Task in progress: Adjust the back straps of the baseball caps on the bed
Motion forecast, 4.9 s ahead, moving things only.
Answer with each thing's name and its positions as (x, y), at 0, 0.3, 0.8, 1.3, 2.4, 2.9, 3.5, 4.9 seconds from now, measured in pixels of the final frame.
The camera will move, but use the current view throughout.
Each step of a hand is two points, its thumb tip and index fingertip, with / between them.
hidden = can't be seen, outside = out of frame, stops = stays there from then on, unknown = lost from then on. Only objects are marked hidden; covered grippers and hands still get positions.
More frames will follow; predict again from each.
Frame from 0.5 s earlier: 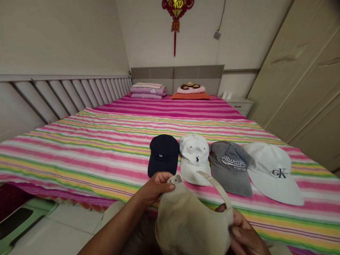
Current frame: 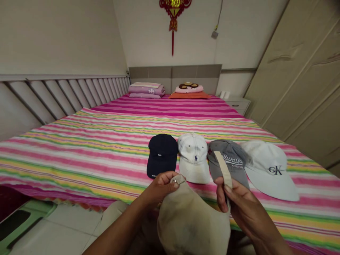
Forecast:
beige baseball cap: (193, 221) (189, 221) (185, 223) (188, 225) stops
left hand: (180, 185)/(184, 180) (176, 178)/(179, 166) (180, 185)/(181, 176) (180, 189)/(180, 183) (176, 188)/(176, 183) (177, 192)/(178, 185) (178, 196)/(180, 186) (180, 198)/(181, 188)
right hand: (224, 185)/(215, 183) (221, 174)/(212, 175) (206, 177)/(201, 179) (197, 182)/(198, 191) (191, 186)/(194, 192) (188, 189)/(192, 196) (187, 192)/(192, 198) (185, 190)/(190, 197)

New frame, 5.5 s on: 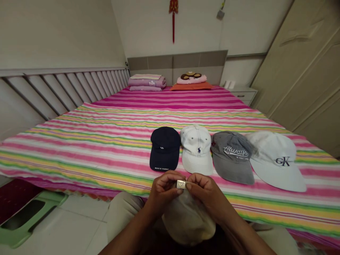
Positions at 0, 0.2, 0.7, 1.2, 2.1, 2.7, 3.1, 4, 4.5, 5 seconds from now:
beige baseball cap: (188, 218) (188, 218) (187, 217) (187, 215) (186, 216) (198, 213) (186, 222) (183, 228) (185, 227) (182, 224)
left hand: (183, 192)/(182, 180) (184, 193)/(183, 181) (183, 192)/(181, 179) (182, 191)/(180, 180) (180, 192)/(178, 181) (203, 172)/(202, 157) (183, 186)/(185, 172) (191, 199)/(189, 184) (188, 190)/(192, 176) (187, 188)/(189, 176)
right hand: (186, 182)/(191, 188) (185, 185)/(192, 190) (186, 184)/(193, 183) (186, 184)/(191, 189) (187, 201)/(188, 196) (213, 185)/(211, 185) (219, 206)/(212, 212) (195, 186)/(201, 195) (193, 178)/(197, 186) (190, 178)/(195, 186)

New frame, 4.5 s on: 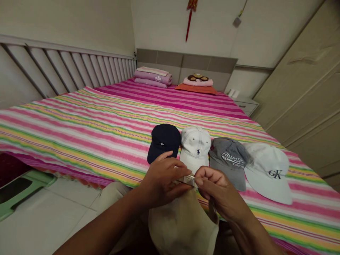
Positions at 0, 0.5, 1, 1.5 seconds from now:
left hand: (188, 187)/(194, 175) (186, 185)/(190, 174) (185, 168)/(188, 178) (188, 178)/(187, 186)

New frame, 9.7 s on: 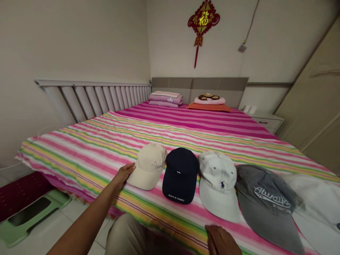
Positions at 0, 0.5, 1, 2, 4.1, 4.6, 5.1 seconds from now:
right hand: (211, 237)/(206, 227) (211, 235)/(206, 226) (196, 211)/(192, 215) (191, 200)/(192, 203) (266, 229)/(271, 238) (264, 229)/(266, 239) outside

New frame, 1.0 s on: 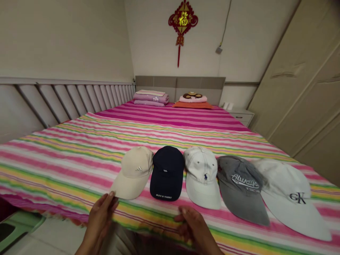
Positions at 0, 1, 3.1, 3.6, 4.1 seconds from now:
right hand: (183, 207)/(180, 210) (179, 197)/(179, 199) (243, 211)/(247, 217) (241, 211)/(243, 219) (297, 228)/(301, 232)

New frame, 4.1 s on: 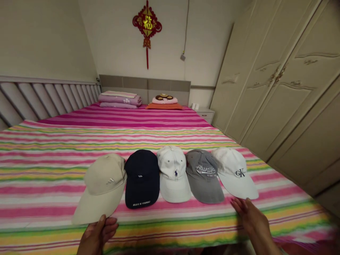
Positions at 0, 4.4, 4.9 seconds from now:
beige baseball cap: (102, 187) (103, 189) (137, 215)
left hand: (109, 216)/(111, 220) (95, 224)/(89, 213) outside/(126, 245)

